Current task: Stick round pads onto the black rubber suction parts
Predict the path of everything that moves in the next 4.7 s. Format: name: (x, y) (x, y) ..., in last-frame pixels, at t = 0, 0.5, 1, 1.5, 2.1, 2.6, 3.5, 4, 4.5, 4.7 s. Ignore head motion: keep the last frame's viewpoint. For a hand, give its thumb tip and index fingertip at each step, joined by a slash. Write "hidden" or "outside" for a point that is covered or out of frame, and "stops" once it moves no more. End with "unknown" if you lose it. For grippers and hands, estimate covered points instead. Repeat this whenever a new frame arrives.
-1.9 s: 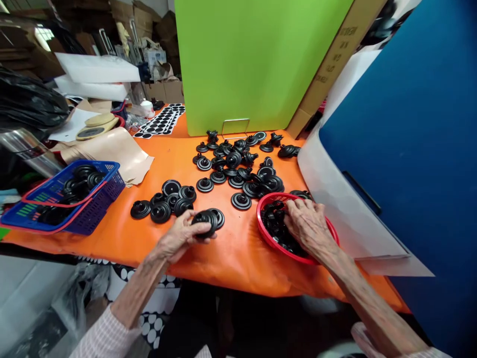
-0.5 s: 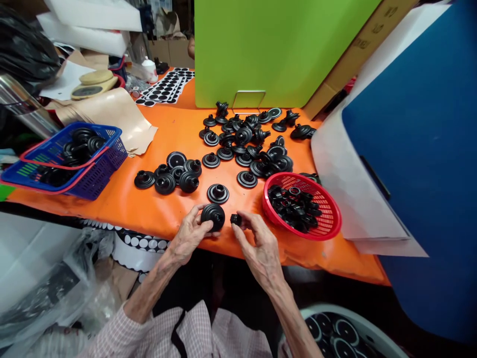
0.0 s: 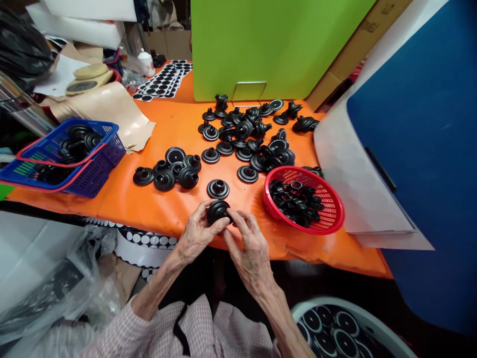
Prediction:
black rubber suction disc: (218, 212) (221, 213) (220, 189) (219, 166) stops
black rubber suction disc: (211, 155) (211, 155) (211, 155) (214, 156) (207, 201) (204, 215) (216, 214) (222, 213) (207, 184) (202, 173)
small black plastic nut: hidden hidden hidden hidden (271, 202) (244, 215) (226, 220) hidden hidden hidden
left hand: (228, 219)/(221, 204) (224, 219)/(222, 203) (217, 165)/(212, 161) (215, 157)/(217, 150) (213, 194)/(202, 189) (213, 215)/(202, 205) (226, 219)/(219, 204) (227, 218)/(224, 204) (224, 159)/(216, 147) (258, 171)/(258, 166)
right hand: (229, 226)/(226, 210) (225, 217)/(226, 209) (302, 199)/(297, 198) (298, 200)/(299, 201) (275, 204)/(271, 207) (249, 210)/(240, 211) (226, 227)/(223, 209) (224, 219)/(224, 211) (287, 191)/(281, 189) (282, 192)/(277, 187)

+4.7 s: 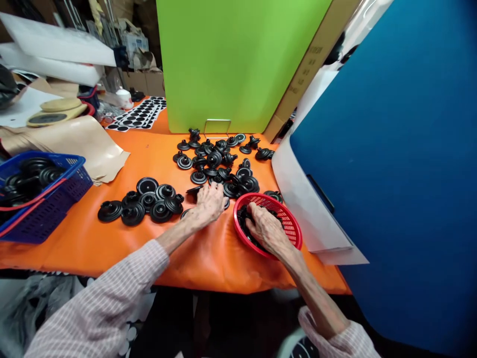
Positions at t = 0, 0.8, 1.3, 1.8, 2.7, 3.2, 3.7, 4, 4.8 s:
black rubber suction disc: (223, 203) (179, 244) (192, 253) (198, 249) (182, 196) (199, 197) stops
black rubber suction disc: (198, 177) (198, 177) (198, 177) (198, 177) (198, 177) (200, 177) (198, 164) (193, 220) (198, 246)
small black plastic nut: hidden (215, 252) (201, 259) hidden hidden hidden hidden hidden hidden
small black plastic nut: hidden hidden hidden hidden hidden hidden (235, 222) (210, 249) (209, 251)
left hand: (226, 200)/(226, 194) (187, 245)/(180, 231) (194, 259)/(194, 238) (199, 260)/(198, 240) (190, 197)/(184, 186) (204, 173)/(196, 171) (203, 160)/(203, 161) (193, 211)/(193, 211) (202, 249)/(199, 236)
right hand: (249, 218)/(245, 214) (217, 255)/(211, 243) (202, 265)/(200, 252) (204, 261)/(206, 244) (249, 228)/(243, 223) (241, 213)/(241, 213) (236, 225)/(231, 224) (210, 254)/(203, 246) (206, 258)/(203, 242)

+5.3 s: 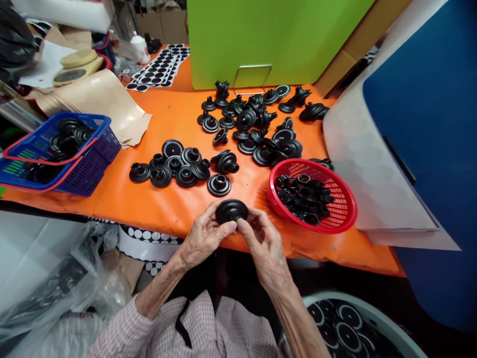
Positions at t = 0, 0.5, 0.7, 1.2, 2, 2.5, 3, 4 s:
black rubber suction disc: (232, 212) (239, 177) (243, 172) stops
black rubber suction disc: (220, 137) (220, 137) (222, 135) (227, 130) (216, 203) (211, 209) (218, 209) (206, 163)
small black plastic nut: (246, 196) (252, 179) (254, 174) stops
small black plastic nut: hidden hidden hidden hidden (248, 213) (235, 214) (230, 214) hidden
left hand: (238, 224)/(235, 203) (253, 178)/(247, 167) (240, 138)/(240, 135) (230, 118)/(232, 122) (216, 195)/(219, 197) (211, 201)/(215, 202) (221, 205)/(225, 203) (218, 162)/(207, 151)
right hand: (237, 218)/(238, 211) (257, 210)/(252, 203) (247, 213)/(243, 209) (303, 185)/(292, 179) (257, 212)/(247, 206) (237, 221)/(233, 202) (228, 219)/(226, 206) (238, 206)/(236, 199)

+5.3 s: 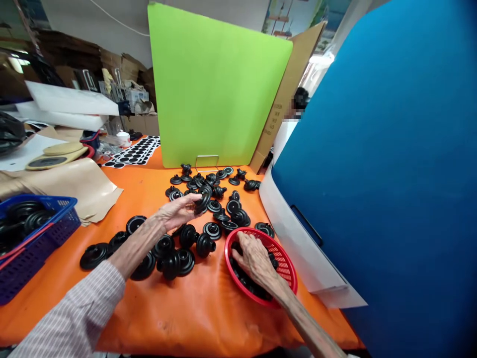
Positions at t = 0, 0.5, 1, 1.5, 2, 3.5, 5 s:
black rubber suction disc: (203, 202) (168, 310) (159, 333) (167, 335) (176, 343) (197, 268) (197, 276)
small black plastic nut: hidden (201, 300) (196, 311) (179, 349) hidden hidden hidden
bunch of black suction discs: (127, 247) (127, 247) (127, 247) (127, 247) (127, 247) (131, 247) (157, 253)
left hand: (204, 199)/(202, 199) (163, 299)/(170, 288) (158, 345)/(165, 317) outside/(174, 318) outside/(181, 334) (118, 247)/(109, 238) (167, 251)/(161, 235)
right hand: (238, 246)/(235, 238) (202, 306)/(197, 287) (193, 319)/(190, 303) outside/(174, 336) outside/(182, 333) (194, 265)/(202, 258) (330, 300)/(326, 284)

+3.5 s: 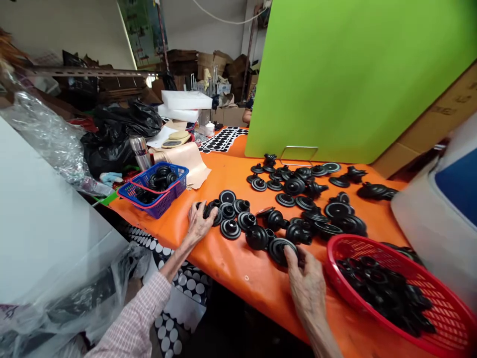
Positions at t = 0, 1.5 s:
bunch of black suction discs: (223, 212) (243, 223)
left hand: (214, 208)/(205, 201) (254, 225)/(246, 211)
right hand: (287, 246)/(289, 245) outside

